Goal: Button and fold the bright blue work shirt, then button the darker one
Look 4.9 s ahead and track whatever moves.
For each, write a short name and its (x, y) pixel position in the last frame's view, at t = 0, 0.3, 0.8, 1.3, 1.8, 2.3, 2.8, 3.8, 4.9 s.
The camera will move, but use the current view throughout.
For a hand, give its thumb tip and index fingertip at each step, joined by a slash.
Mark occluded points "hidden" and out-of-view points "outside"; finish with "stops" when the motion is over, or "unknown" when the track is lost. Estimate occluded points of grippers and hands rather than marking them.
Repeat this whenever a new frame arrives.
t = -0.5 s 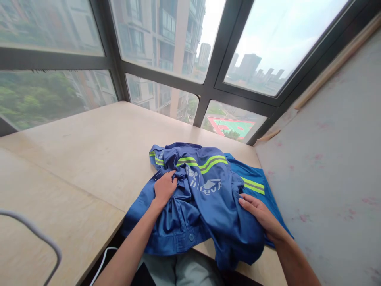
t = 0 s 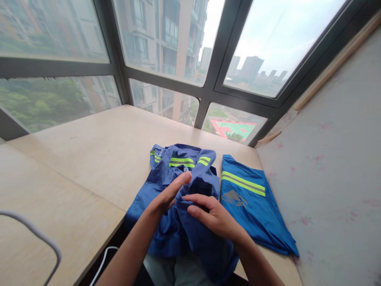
dark blue work shirt with reflective stripes: (182, 203) (180, 204) (167, 213) (162, 210) (172, 206) (179, 212) (179, 217) (172, 213) (175, 221)
left hand: (193, 175)/(196, 173) (179, 192)/(185, 185) (139, 194)/(142, 185) (183, 215)/(170, 191) (151, 186)/(156, 178) (155, 182)/(157, 180) (177, 190)/(172, 174) (213, 243)/(216, 232) (183, 194)/(182, 185)
right hand: (188, 209)/(180, 200) (183, 242)/(172, 227) (197, 190)/(192, 173) (189, 179)/(186, 179) (227, 172)/(229, 179) (217, 186)/(223, 192) (215, 189)/(214, 190) (219, 211)/(214, 206) (200, 186)/(198, 170)

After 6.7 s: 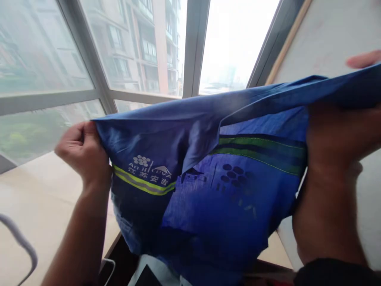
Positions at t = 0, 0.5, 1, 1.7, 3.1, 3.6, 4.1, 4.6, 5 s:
dark blue work shirt with reflective stripes: (205, 183) (180, 188) (177, 212) (176, 204) (184, 194) (175, 191) (173, 188) (168, 185) (164, 186)
left hand: (93, 123)/(99, 127) (107, 124)/(105, 120) (142, 187)/(134, 176) (135, 165)/(135, 162) (168, 181)/(164, 172) (167, 171)/(165, 163) (165, 169)/(158, 164) (155, 199)/(146, 191) (148, 209)/(131, 202)
right hand: (326, 82)/(344, 66) (204, 109)/(212, 102) unknown

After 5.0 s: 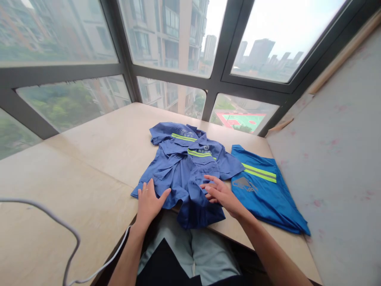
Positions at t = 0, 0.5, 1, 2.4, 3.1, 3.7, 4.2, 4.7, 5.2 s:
dark blue work shirt with reflective stripes: (185, 171) (184, 172) (183, 173) (188, 165) (186, 162) (193, 165) (195, 176) (187, 174) (187, 175)
left hand: (167, 189)/(151, 180) (153, 172)/(139, 166) (154, 169)/(142, 164) (187, 202)/(191, 203) (181, 179)/(180, 178) (188, 195)/(192, 185) (170, 213)/(190, 200) (199, 221)/(202, 220) (159, 186)/(154, 177)
right hand: (204, 188)/(203, 178) (222, 173)/(224, 163) (218, 165)/(218, 166) (232, 152)/(233, 158) (219, 190)/(216, 174) (252, 167)/(249, 168) (264, 201)/(272, 208) (207, 184)/(217, 191) (195, 203)/(195, 186)

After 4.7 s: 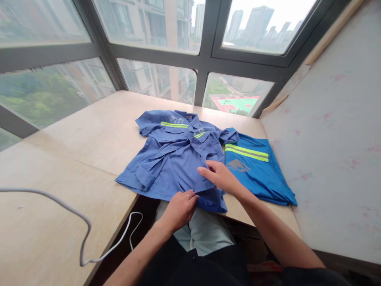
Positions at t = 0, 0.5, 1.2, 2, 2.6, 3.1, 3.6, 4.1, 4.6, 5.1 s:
left hand: (193, 204)/(196, 203) (150, 175)/(145, 167) (143, 162)/(142, 162) (176, 192)/(182, 181) (177, 193)/(181, 193) (183, 189)/(168, 184) (190, 181)/(187, 174) (190, 182)/(189, 178) stops
right hand: (197, 169)/(208, 175) (189, 188)/(189, 172) (197, 193)/(192, 180) (185, 186)/(181, 185) (185, 189)/(181, 189) (189, 184)/(187, 186) (197, 176)/(195, 179) (209, 175)/(209, 175) (194, 178)/(192, 179) (194, 179)/(191, 178)

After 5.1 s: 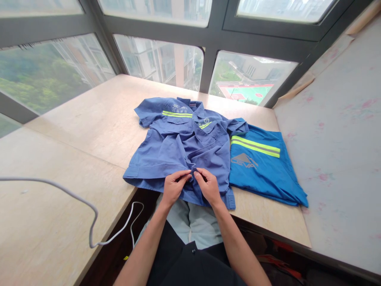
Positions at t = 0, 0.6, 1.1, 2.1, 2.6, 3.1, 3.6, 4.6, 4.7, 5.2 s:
left hand: (192, 175)/(191, 171) (188, 174)/(189, 173) (189, 172)/(191, 169) (189, 175)/(188, 174) (191, 173)/(189, 174) (191, 174)/(186, 177) (194, 174)/(189, 178) (191, 175)/(190, 180) (191, 176)/(190, 181) (178, 186)/(179, 189)
right hand: (196, 173)/(192, 172) (192, 176)/(190, 174) (191, 176)/(190, 173) (193, 175)/(193, 178) (195, 173)/(196, 175) (196, 172)/(197, 174) (195, 172)/(197, 175) (194, 173)/(195, 175) (193, 173)/(195, 175) (202, 175)/(201, 171)

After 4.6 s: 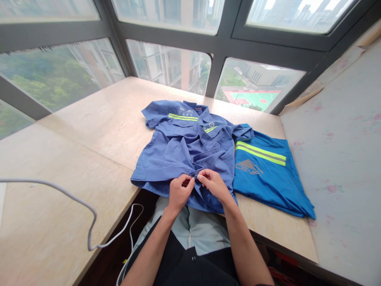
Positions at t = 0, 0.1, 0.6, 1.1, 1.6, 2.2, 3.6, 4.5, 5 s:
dark blue work shirt with reflective stripes: (190, 154) (191, 154) (188, 155) (187, 158) (186, 159) stops
left hand: (195, 178)/(193, 183) (195, 179)/(194, 185) (183, 189)/(182, 192) (149, 193)/(149, 200) (136, 175)/(134, 187) (110, 194)/(93, 201) (175, 144)/(178, 146) (177, 146)/(180, 148) (189, 154)/(185, 148)
right hand: (198, 176)/(199, 179) (197, 176)/(199, 179) (206, 179)/(205, 174) (211, 185)/(208, 175) (208, 177)/(209, 166) (210, 164)/(214, 152) (189, 136)/(194, 132) (197, 137)/(199, 129) (197, 140)/(196, 132)

